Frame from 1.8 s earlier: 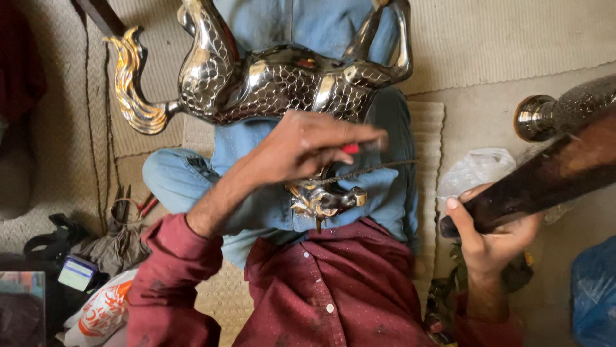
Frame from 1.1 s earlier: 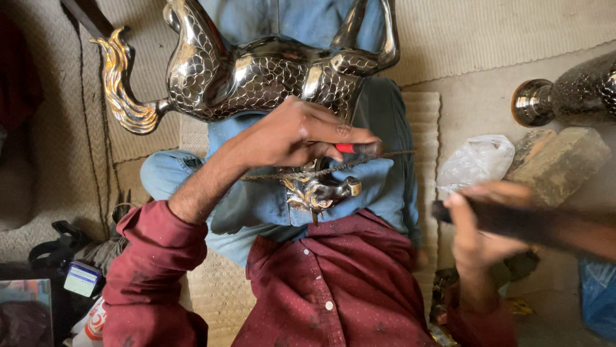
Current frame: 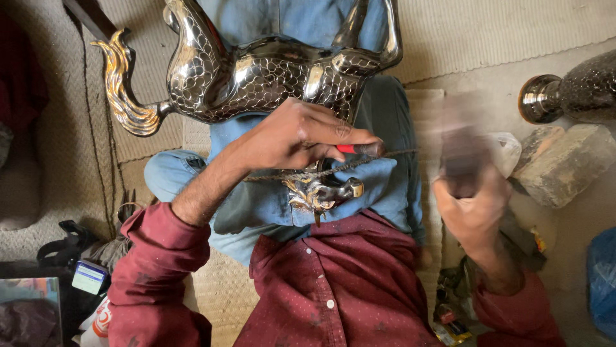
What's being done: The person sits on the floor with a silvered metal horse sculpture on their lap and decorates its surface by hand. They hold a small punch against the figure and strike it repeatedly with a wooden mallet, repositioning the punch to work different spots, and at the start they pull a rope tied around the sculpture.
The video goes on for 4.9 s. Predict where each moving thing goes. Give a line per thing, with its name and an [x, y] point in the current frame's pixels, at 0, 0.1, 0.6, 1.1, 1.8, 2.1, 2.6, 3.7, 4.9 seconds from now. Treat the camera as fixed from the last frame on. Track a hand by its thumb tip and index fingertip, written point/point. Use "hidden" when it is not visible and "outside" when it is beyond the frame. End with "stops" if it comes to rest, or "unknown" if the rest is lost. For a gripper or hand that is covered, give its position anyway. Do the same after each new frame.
dark wooden mallet: [462, 147] [422, 149] [453, 142] [512, 116] [449, 127] [437, 138] [421, 144] [422, 141] [468, 131]
small metal punch with red band: [352, 148] [350, 146] [351, 147] [353, 144] [352, 142] [348, 147] [348, 144] [347, 144] [327, 116]
left hand: [331, 154]/[373, 138] [323, 149]/[374, 131] [327, 151]/[371, 133] [332, 149]/[370, 129] [331, 148]/[369, 127] [321, 150]/[366, 134] [330, 148]/[367, 128] [334, 151]/[366, 130] [333, 129]/[335, 97]
right hand: [443, 177]/[457, 147] [437, 177]/[455, 141] [441, 171]/[466, 135] [449, 162]/[467, 136] [447, 161]/[478, 128] [447, 161]/[462, 129] [454, 158]/[470, 126] [454, 160]/[471, 120] [414, 167]/[432, 162]

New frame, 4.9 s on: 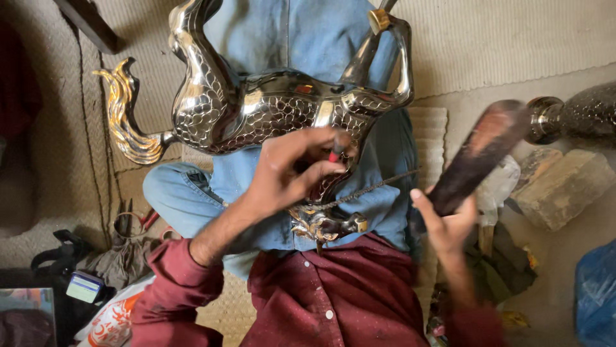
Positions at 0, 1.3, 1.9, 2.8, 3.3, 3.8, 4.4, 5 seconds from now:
dark wooden mallet: [474, 162] [387, 135] [390, 145] [492, 82] [475, 91] [413, 146] [440, 151] [420, 141]
small metal punch with red band: [335, 154] [328, 163] [333, 161] [341, 157] [340, 157] [338, 163] [341, 165] [316, 154]
left hand: [340, 166]/[343, 136] [338, 167]/[333, 153] [339, 172]/[341, 155] [340, 173]/[344, 138] [342, 172]/[350, 136] [341, 172]/[348, 149] [336, 174]/[352, 144] [326, 164]/[319, 138]
right hand: [417, 194]/[436, 189] [434, 150]/[413, 99] [427, 160]/[426, 105] [441, 151]/[441, 113] [442, 150]/[456, 98] [456, 169]/[439, 115] [478, 176]/[476, 127] [458, 167]/[464, 120]

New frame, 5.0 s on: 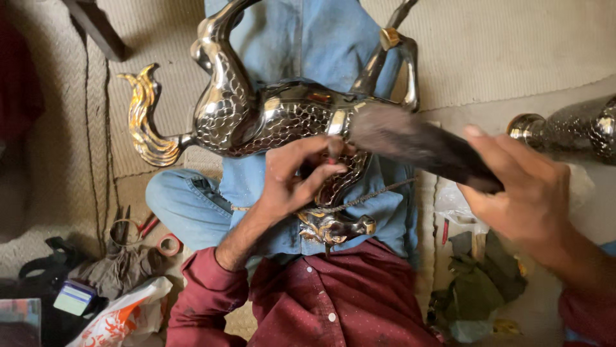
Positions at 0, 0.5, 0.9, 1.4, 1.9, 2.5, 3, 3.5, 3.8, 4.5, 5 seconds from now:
dark wooden mallet: [428, 147] [494, 96] [391, 133] [392, 124] [406, 150] [416, 152] [407, 159] [441, 187] [465, 154] [426, 140] [416, 117]
small metal punch with red band: [332, 158] [332, 163] [332, 162] [334, 161] hidden hidden hidden [345, 142] [361, 146] [349, 152] [364, 145]
left hand: [341, 168]/[336, 143] [340, 174]/[337, 156] [338, 168]/[335, 150] [337, 169]/[336, 152] [332, 172]/[335, 165] [332, 173]/[333, 164] [317, 179]/[325, 168] [351, 155]/[345, 118] [362, 160]/[374, 125] [355, 163]/[351, 144] [365, 158]/[374, 123]
right hand: [463, 172]/[470, 128] [457, 157]/[473, 126] [447, 150]/[406, 116] [443, 149]/[420, 102] [457, 155]/[426, 108] [472, 155]/[424, 124] [474, 165]/[431, 119] [396, 191]/[407, 190] [422, 191]/[439, 182] [471, 164]/[471, 116] [459, 145]/[447, 100]

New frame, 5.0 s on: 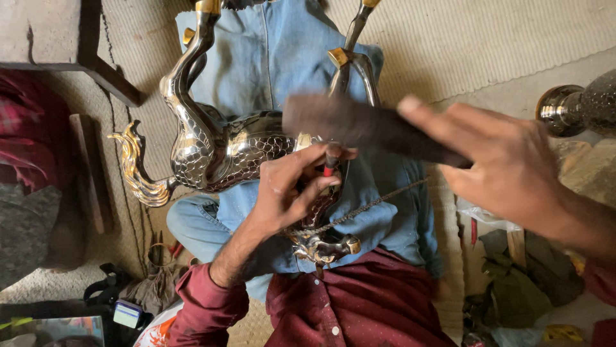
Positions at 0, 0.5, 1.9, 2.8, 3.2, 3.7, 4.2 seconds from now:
dark wooden mallet: [385, 130] [396, 120] [407, 130] [434, 106] [402, 135] [431, 103] [467, 92]
left hand: [335, 180]/[334, 146] [332, 181]/[333, 148] [337, 182]/[343, 148] [337, 184]/[344, 149] [337, 184]/[345, 155] [337, 183]/[346, 149] [337, 183]/[343, 154]
right hand: [440, 152]/[408, 111] [435, 157]/[423, 96] [446, 159]/[433, 109] [449, 164]/[451, 97] [446, 170]/[437, 115] [438, 162]/[435, 104] [445, 159]/[451, 124]

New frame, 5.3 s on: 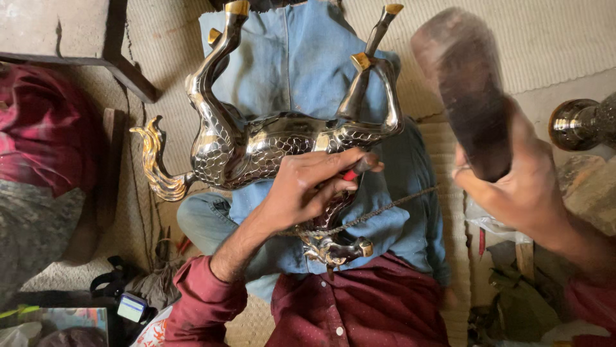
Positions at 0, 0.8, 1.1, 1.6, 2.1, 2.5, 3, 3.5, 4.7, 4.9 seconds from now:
dark wooden mallet: [469, 96] [415, 150] [451, 131] [506, 100] [494, 120] [496, 117] [464, 165] [491, 173] [439, 157] [438, 164]
small metal punch with red band: [352, 173] [352, 175] [352, 174] [355, 175] [352, 174] [352, 176] [334, 169] [349, 166] [347, 180] [359, 179]
left hand: [352, 189]/[365, 155] [352, 189]/[362, 158] [348, 187]/[363, 150] [344, 187]/[365, 151] [344, 185]/[362, 151] [344, 187]/[363, 154] [340, 180]/[347, 143] [347, 186]/[356, 144] [349, 195]/[365, 161] [352, 195]/[360, 171]
right hand: [453, 172]/[444, 126] [468, 179]/[455, 126] [462, 182]/[464, 117] [463, 179]/[480, 153] [473, 172]/[485, 147] [455, 185]/[462, 146] [437, 200]/[453, 179] [438, 202]/[466, 188] [458, 185]/[468, 153] [473, 190]/[479, 176]

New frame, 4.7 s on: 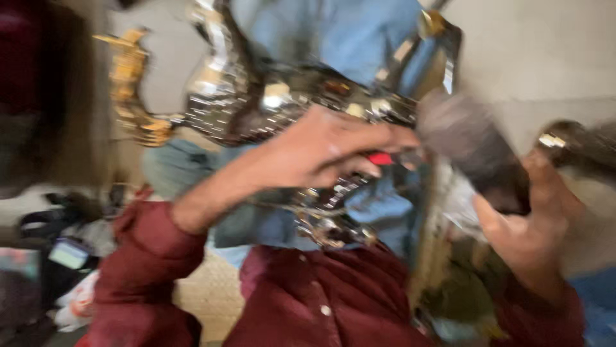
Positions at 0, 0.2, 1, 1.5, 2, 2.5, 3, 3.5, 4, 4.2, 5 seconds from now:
dark wooden mallet: [475, 151] [461, 157] [533, 138] [588, 128] [551, 185] [527, 198] [578, 255] [455, 148] [461, 150] [461, 152] [583, 150]
small metal punch with red band: [385, 158] [388, 158] [393, 157] [391, 158] [381, 134] [406, 158] [413, 164] [405, 160] [406, 161] [403, 162] [413, 164]
left hand: [380, 175]/[415, 140] [375, 174]/[392, 149] [382, 173]/[421, 135] [379, 172]/[419, 136] [384, 153]/[402, 122] [395, 179]/[435, 137] [400, 184]/[443, 151] [392, 182]/[430, 150] [392, 179]/[432, 150] [389, 176]/[430, 153] [397, 179]/[437, 147]
right hand: [483, 184]/[517, 154] [488, 191]/[505, 179] [482, 188]/[518, 158] [492, 183]/[509, 161] [459, 203]/[503, 191] [442, 215]/[484, 196] [529, 215]/[582, 218] [487, 193]/[524, 172] [488, 187]/[534, 165] [489, 189]/[539, 158] [495, 194]/[535, 174]

